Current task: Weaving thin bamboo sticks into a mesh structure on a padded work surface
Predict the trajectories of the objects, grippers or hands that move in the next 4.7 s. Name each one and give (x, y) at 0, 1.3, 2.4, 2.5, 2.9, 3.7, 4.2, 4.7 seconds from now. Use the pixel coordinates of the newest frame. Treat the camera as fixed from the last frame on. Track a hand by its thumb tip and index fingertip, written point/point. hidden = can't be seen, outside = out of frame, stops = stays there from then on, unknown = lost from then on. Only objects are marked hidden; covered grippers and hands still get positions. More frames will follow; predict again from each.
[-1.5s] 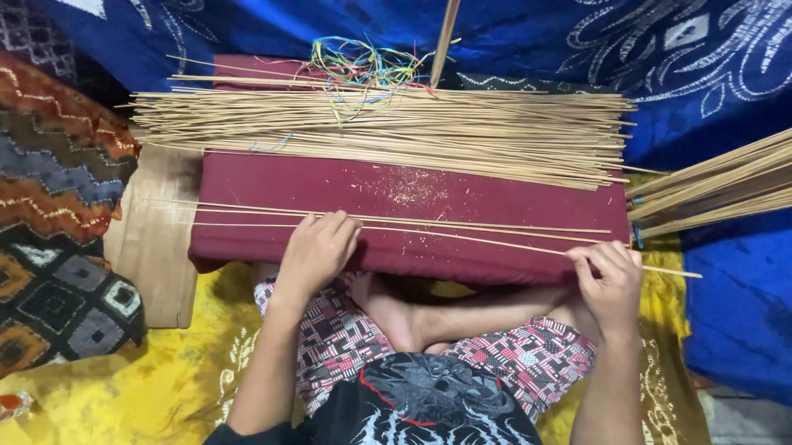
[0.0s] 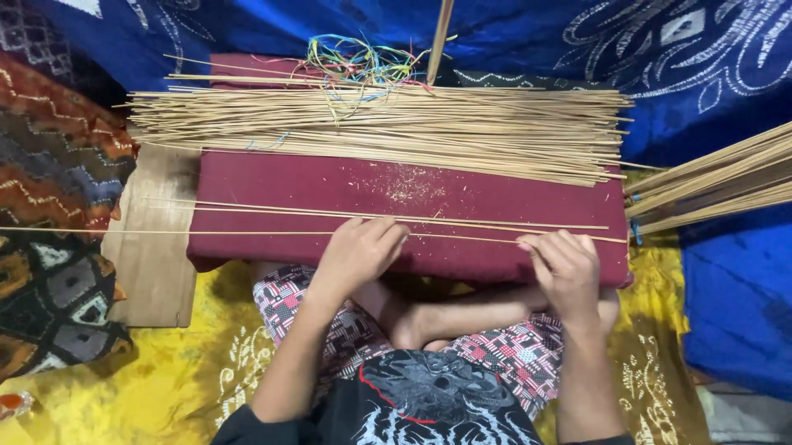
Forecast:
thin bamboo stick: (262, 232) (252, 227) (254, 231) (264, 230) (292, 236) (410, 235) (475, 241) (544, 259)
left hand: (407, 241)/(404, 233) (434, 248)/(429, 246) (426, 246)/(421, 240) (424, 244)/(419, 240) (400, 240)/(399, 234) (386, 240)/(385, 235) (393, 237)/(391, 232) (413, 242)/(411, 237)
right hand: (522, 247)/(518, 247) (496, 253)/(494, 256) (511, 254)/(502, 253) (515, 254)/(506, 254) (536, 255)/(530, 254) (555, 257)/(552, 258) (518, 252)/(513, 253) (501, 253)/(498, 253)

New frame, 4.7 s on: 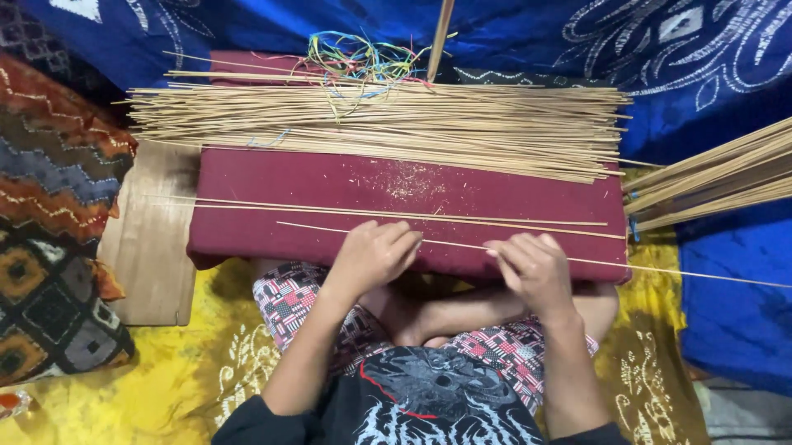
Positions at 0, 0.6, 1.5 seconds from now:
left hand: (411, 240)/(409, 235) (377, 232)/(374, 230) (366, 231)/(364, 231)
right hand: (499, 250)/(496, 250) (535, 255)/(533, 257) (534, 248)/(530, 248)

